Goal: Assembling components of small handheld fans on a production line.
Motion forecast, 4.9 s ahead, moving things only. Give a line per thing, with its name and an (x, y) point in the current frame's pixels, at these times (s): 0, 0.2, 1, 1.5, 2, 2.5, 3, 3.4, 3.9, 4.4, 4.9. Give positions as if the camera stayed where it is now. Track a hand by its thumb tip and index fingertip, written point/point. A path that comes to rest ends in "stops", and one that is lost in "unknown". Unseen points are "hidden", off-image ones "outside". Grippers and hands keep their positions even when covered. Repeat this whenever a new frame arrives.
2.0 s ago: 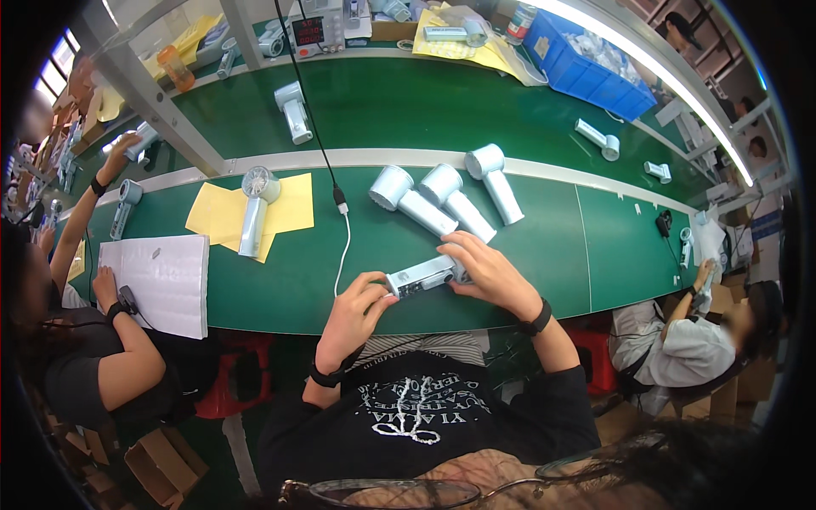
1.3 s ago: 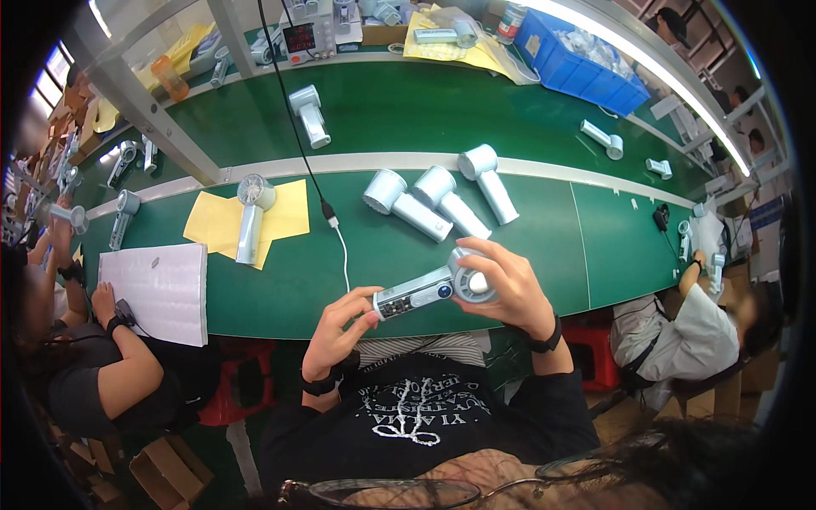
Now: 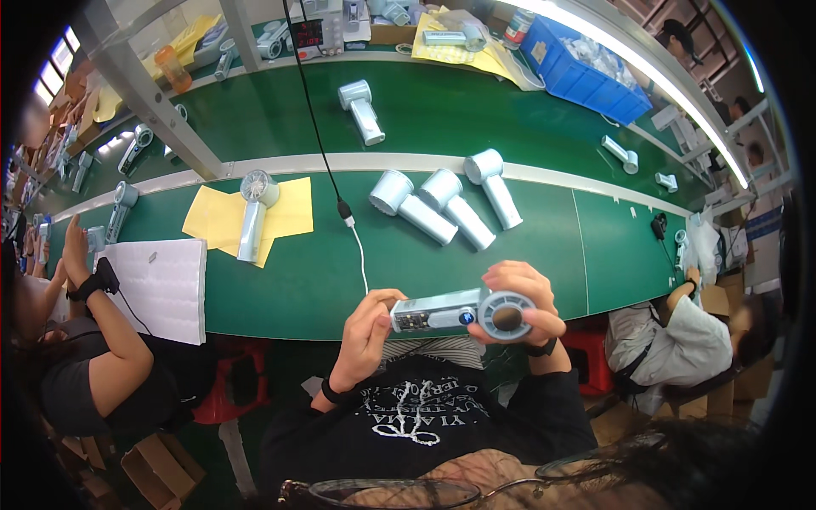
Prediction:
light blue handheld fan: (459, 312) (670, 340) (496, 123) (539, 137) stops
light blue handheld fan: (361, 110) (361, 110) (361, 110) (393, 88) (478, 152) (488, 246) (450, 244) (460, 242) (459, 252) (449, 286) (466, 304)
white charging cable: (362, 259) (352, 255) (346, 249) (344, 246) (345, 257) (360, 270) (383, 256) (363, 262) (364, 256) (363, 264) (368, 260)
left hand: (385, 308)/(399, 315) (347, 294)/(363, 303) (342, 284)/(357, 289) (349, 282)/(364, 288) (365, 293)/(379, 300) (409, 315)/(413, 322) (435, 304)/(436, 299) (422, 302)/(422, 307) (413, 311)/(408, 307) (395, 325)/(393, 339) (393, 312)/(399, 331)
right hand: (465, 329)/(517, 306) (692, 322)/(695, 244) (508, 114)/(528, 107) (423, 132)/(432, 107) (484, 204)/(482, 176) (497, 261)/(464, 230) (468, 256)/(435, 232) (452, 272)/(441, 234) (437, 287)/(443, 241) (477, 308)/(517, 228) (460, 323)/(530, 289)

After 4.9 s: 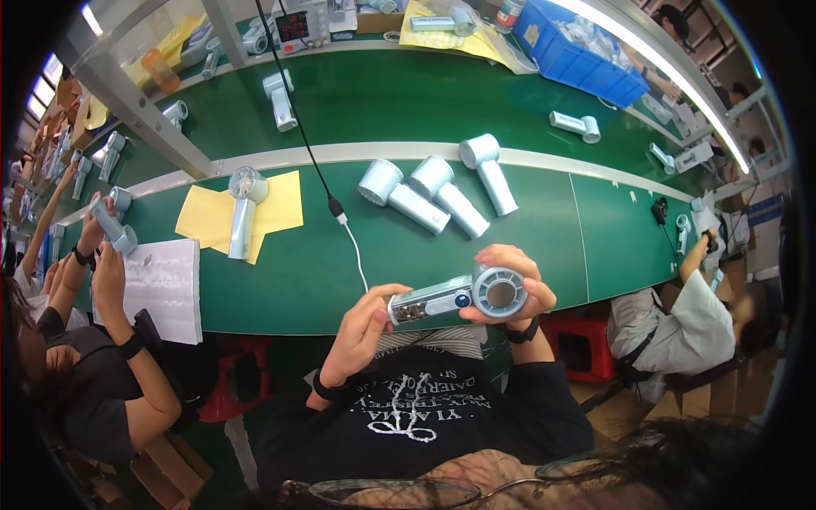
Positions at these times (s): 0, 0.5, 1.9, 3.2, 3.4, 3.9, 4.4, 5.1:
light blue handheld fan: (456, 298) (650, 327) (488, 110) stops
light blue handheld fan: (279, 99) (279, 99) (347, 87) (477, 210) (469, 208) (463, 223) (474, 231) (472, 248)
white charging cable: (357, 254) (345, 245) (337, 244) (344, 260) (362, 259) (372, 252) (373, 258) (365, 243)
left hand: (384, 307)/(391, 325) (349, 295)/(361, 304) (333, 284)/(353, 283) (389, 298)/(404, 311) (423, 299)/(431, 308) (441, 290)/(439, 285) (436, 296)/(434, 299) (429, 300)/(420, 289)
right hand: (453, 316)/(524, 281) (680, 293)/(705, 242) (348, 120)/(334, 101) (476, 229)/(457, 199) (474, 226)/(447, 199) (467, 238)/(441, 209) (466, 260)/(458, 211) (438, 296)/(454, 223)

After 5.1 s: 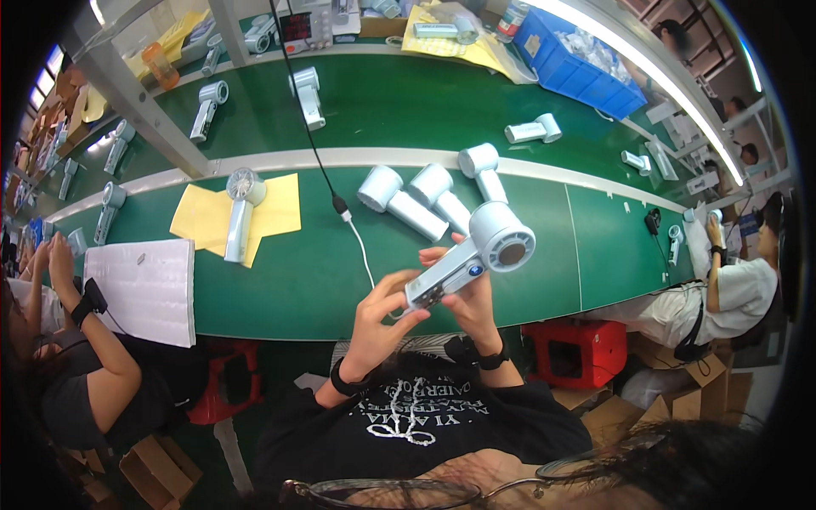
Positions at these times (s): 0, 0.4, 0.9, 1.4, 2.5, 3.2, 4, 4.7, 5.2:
light blue handheld fan: (469, 259) (464, 297) (462, 317) (622, 310) (486, 115) stops
light blue handheld fan: (307, 97) (307, 97) (307, 97) (307, 97) (307, 97) (468, 146) (463, 229) (459, 236) (454, 240)
white charging cable: (363, 251) (361, 261) (361, 253) (346, 247) (340, 245) (346, 251) (371, 258) stops
left hand: (426, 309)/(418, 299) (408, 334)/(403, 327) (396, 309)/(393, 321) (343, 293)/(354, 301) (358, 290)/(359, 308) (376, 295)/(383, 309) (439, 300)/(441, 296) (430, 302)/(429, 305) (429, 298)/(431, 303)
right hand: (436, 306)/(452, 234) (480, 312)/(535, 227) (459, 344)/(534, 315) (654, 306)/(690, 255) (381, 127)/(402, 101) (493, 172)/(462, 151) (470, 248)/(446, 224) (464, 263)/(446, 226) (461, 258)/(446, 227)

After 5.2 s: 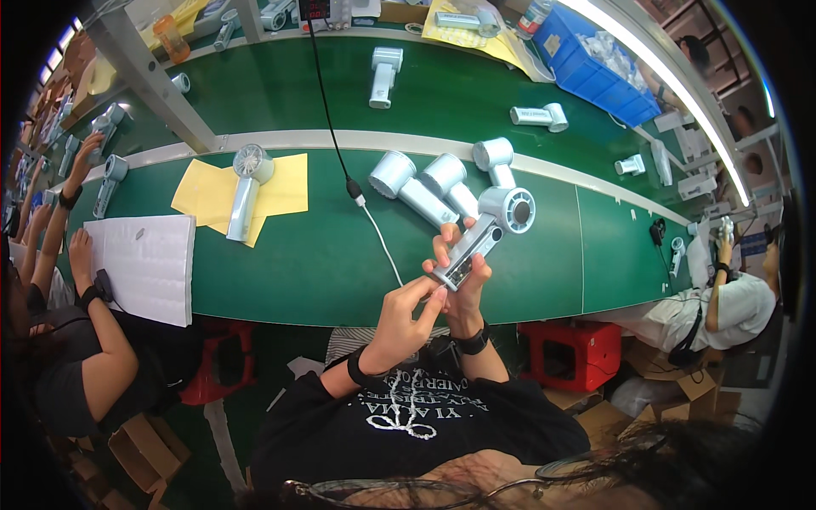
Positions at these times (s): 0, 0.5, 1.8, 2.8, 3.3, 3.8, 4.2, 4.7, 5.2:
light blue handheld fan: (482, 237) (478, 239) (367, 199) (460, 288) (616, 333) (466, 89) (413, 89) stops
light blue handheld fan: (384, 75) (384, 75) (447, 81) (513, 242) stops
light blue handheld fan: (180, 84) (180, 84) (180, 84) (180, 84) (180, 84) (180, 84) (180, 84) (180, 84) (312, 83)
white charging cable: (383, 242) (385, 239) (373, 260) (363, 242) (353, 226) (351, 230) stops
left hand: (442, 291)/(443, 296) (440, 289)/(440, 293) (346, 258)/(353, 276) (395, 291)/(398, 306) (363, 277)/(366, 297) (369, 279)/(368, 302) (359, 283)/(363, 302) (351, 281)/(365, 292) (360, 285)/(375, 293)
right hand: (479, 253)/(464, 219) (479, 252)/(463, 219) (435, 110)/(435, 97) (465, 307)/(513, 265) (645, 317)/(698, 275) (493, 85)/(513, 68) (427, 82)/(433, 59) (302, 124)/(300, 108) (438, 97)/(422, 93)

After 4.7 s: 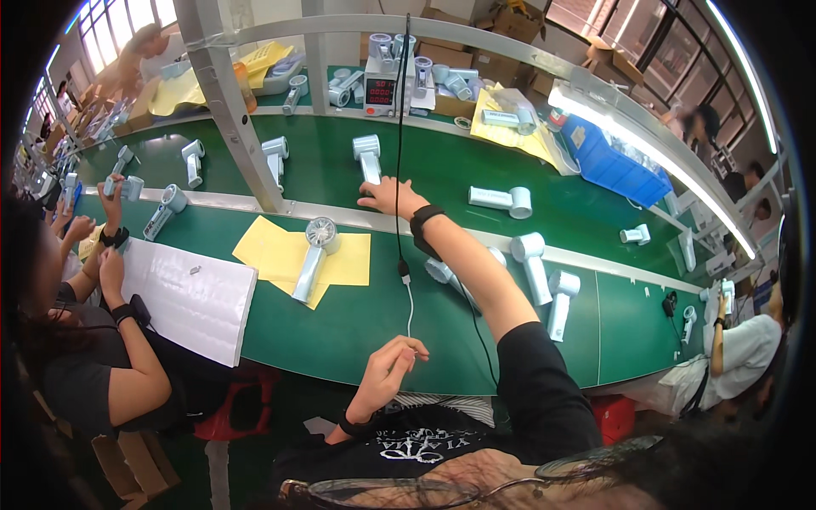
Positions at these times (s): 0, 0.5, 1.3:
light blue handheld fan: (369, 158) (461, 200) (542, 311)
white charging cable: (412, 307) (412, 309) (425, 321)
left hand: (410, 350)/(419, 361) (418, 354)/(429, 362) (462, 365)/(467, 375)
right hand: (364, 202)/(362, 187) (493, 197)/(477, 191) (518, 334)/(501, 302)

